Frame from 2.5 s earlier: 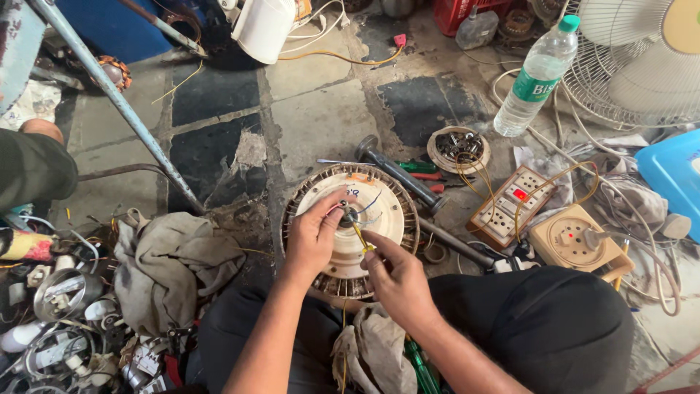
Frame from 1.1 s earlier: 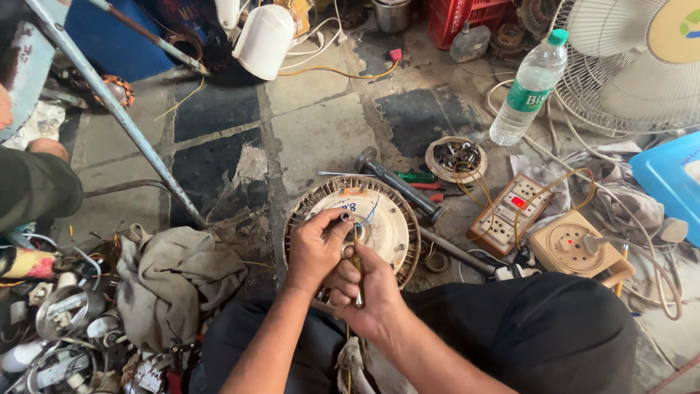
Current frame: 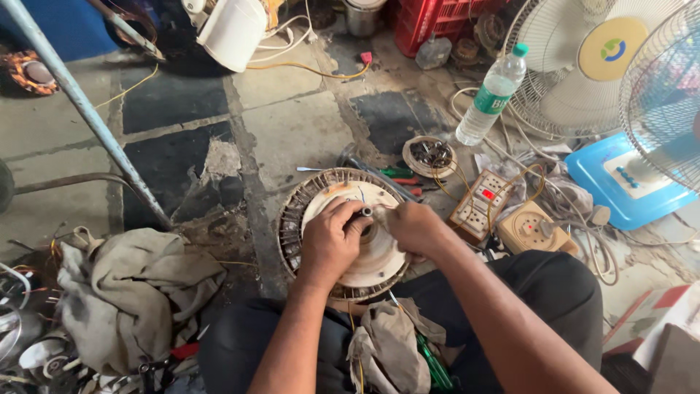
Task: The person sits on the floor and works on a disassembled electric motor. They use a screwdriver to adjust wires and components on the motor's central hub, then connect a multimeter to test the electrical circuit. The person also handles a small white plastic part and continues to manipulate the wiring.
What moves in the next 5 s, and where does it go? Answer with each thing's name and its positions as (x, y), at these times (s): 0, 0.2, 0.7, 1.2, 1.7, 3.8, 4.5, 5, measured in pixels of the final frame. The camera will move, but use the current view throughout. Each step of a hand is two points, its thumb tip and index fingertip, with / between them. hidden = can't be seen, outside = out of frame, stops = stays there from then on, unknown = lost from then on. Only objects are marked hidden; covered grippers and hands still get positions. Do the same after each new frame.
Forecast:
round cream ceiling fan motor: (357, 234) (354, 235) (355, 237) (351, 214) (351, 214) (345, 210) stops
yellow-handled screwdriver: (409, 215) (420, 206) (391, 197) (385, 187) (492, 208) hidden hidden hidden
left hand: (366, 215)/(361, 205) (363, 218)/(358, 208) (369, 218)/(357, 210) (360, 197)/(352, 188) (358, 199)/(355, 188) outside outside outside
right hand: (389, 213)/(393, 234) (400, 218)/(412, 210) (376, 215)/(366, 200) (373, 203)/(376, 199) (475, 202)/(476, 219) (419, 194)/(421, 187) (412, 202)/(414, 195) (408, 203)/(409, 197)

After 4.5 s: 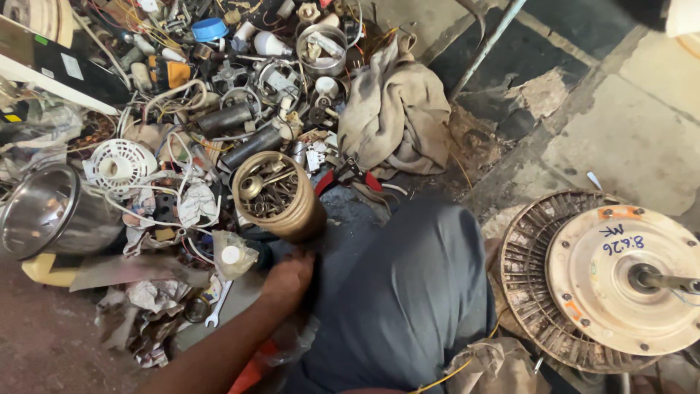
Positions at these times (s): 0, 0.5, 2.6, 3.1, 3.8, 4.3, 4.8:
white cylindrical capacitor with wire leads: hidden hidden hidden hidden (468, 279) outside outside
left hand: (306, 266)/(311, 254) (317, 278)/(319, 273) (311, 150)/(311, 152) (315, 161)/(300, 145) (457, 258)/(495, 261) (562, 378)/outside outside

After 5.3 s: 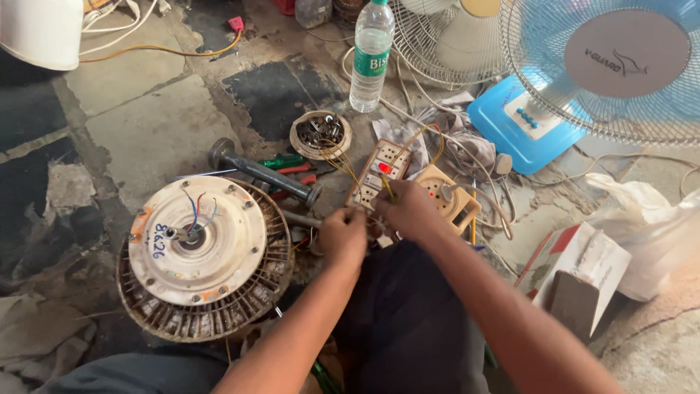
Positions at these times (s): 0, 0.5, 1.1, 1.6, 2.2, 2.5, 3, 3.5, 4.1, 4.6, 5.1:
yellow-handled screwdriver: (390, 194) (389, 189) (390, 191) (389, 186) (388, 190) (390, 188) (412, 219) hidden hidden hidden (169, 258)
white cylindrical capacitor with wire leads: (374, 231) (393, 222) (394, 225) (397, 222) (395, 225) (397, 224) (365, 288) outside hidden hidden hidden
left hand: (360, 210)/(363, 217) (373, 210)/(371, 217) (374, 213)/(371, 220) (377, 213)/(375, 217) (375, 212)/(374, 217) (375, 214)/(374, 218) (364, 223)/(360, 222) (249, 330)/(251, 318) outside/(140, 390) outside outside
right hand: (375, 204)/(382, 206) (380, 199)/(388, 196) (379, 202)/(387, 199) (382, 194)/(389, 192) (386, 200)/(391, 195) (389, 196)/(393, 193) (389, 195)/(381, 207) (300, 338)/(283, 313) (283, 277)/(285, 270) unknown

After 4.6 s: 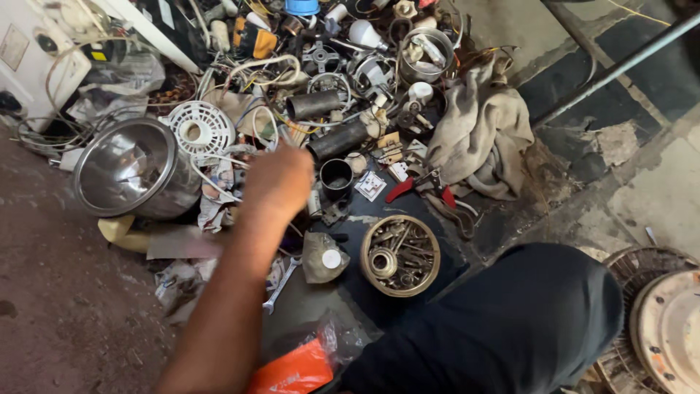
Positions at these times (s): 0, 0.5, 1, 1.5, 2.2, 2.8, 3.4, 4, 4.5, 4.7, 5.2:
small white plastic connector holder: hidden hidden (656, 328) outside outside outside outside outside outside outside outside
left hand: (306, 173)/(308, 175) (320, 208)/(320, 205) (640, 315)/(632, 297) (688, 376)/(699, 375) (649, 380)/(665, 393) (684, 365)/outside outside outside outside outside outside

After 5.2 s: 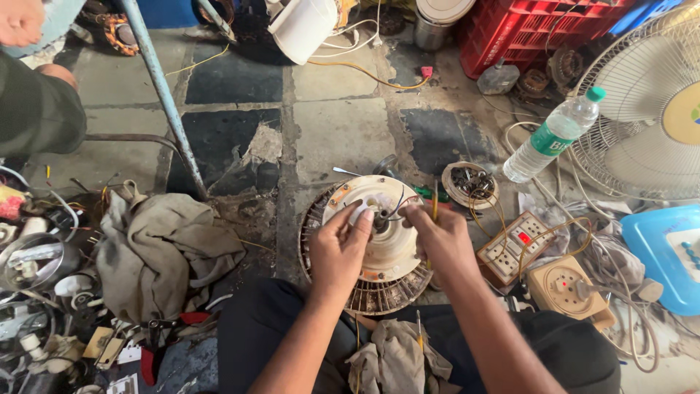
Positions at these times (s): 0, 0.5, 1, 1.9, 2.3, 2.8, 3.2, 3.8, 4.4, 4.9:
round cream ceiling fan motor: (374, 228) (379, 228) (379, 228) (380, 230) (379, 230) (382, 230) (373, 229) (382, 228) (379, 250) (379, 237)
yellow-handled screwdriver: (434, 210) (432, 243) (432, 251) (427, 244) (424, 223) (407, 210) (409, 204) (428, 270) (459, 249) (447, 206)
small white plastic connector holder: (366, 213) (379, 219) (375, 218) (372, 228) (372, 222) (369, 225) (370, 229) (383, 227) (372, 211) (376, 198)
left hand: (371, 215)/(363, 204) (390, 228)/(375, 200) (392, 221)/(374, 201) (366, 217)/(369, 202) (365, 216)/(364, 197) (364, 232)/(372, 202) (347, 233)/(365, 202) (382, 221)/(380, 212) (376, 188)/(365, 195) (378, 174)/(368, 180)
right hand: (411, 208)/(404, 220) (409, 243)/(402, 247) (410, 251)/(402, 252) (402, 246)/(398, 244) (400, 226)/(398, 221) (382, 208)/(376, 212) (382, 207)/(379, 215) (413, 272)/(414, 268) (439, 243)/(429, 257) (429, 211)/(435, 196)

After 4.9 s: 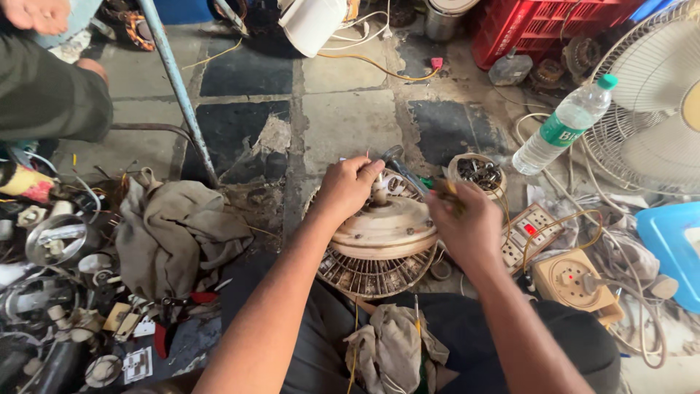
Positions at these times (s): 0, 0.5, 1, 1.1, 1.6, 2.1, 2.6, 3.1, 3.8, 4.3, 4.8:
round cream ceiling fan motor: (381, 223) (398, 213) (402, 216) stops
yellow-handled screwdriver: (447, 194) (419, 164) (421, 166) (420, 166) (415, 166) (416, 166) (417, 166) (428, 163) (420, 163) (415, 167) (410, 167)
small white plastic connector holder: (380, 186) (392, 181) stops
left hand: (381, 163)/(372, 169) (394, 154)/(386, 168) (398, 154)/(390, 167) stops
right hand: (429, 199)/(436, 184) (401, 183)/(405, 161) (404, 185)/(402, 163) (405, 186)/(405, 163) (403, 181)/(406, 161) (402, 182)/(407, 162) (404, 181)/(407, 159) (411, 177)/(413, 162) (407, 182)/(408, 169) stops

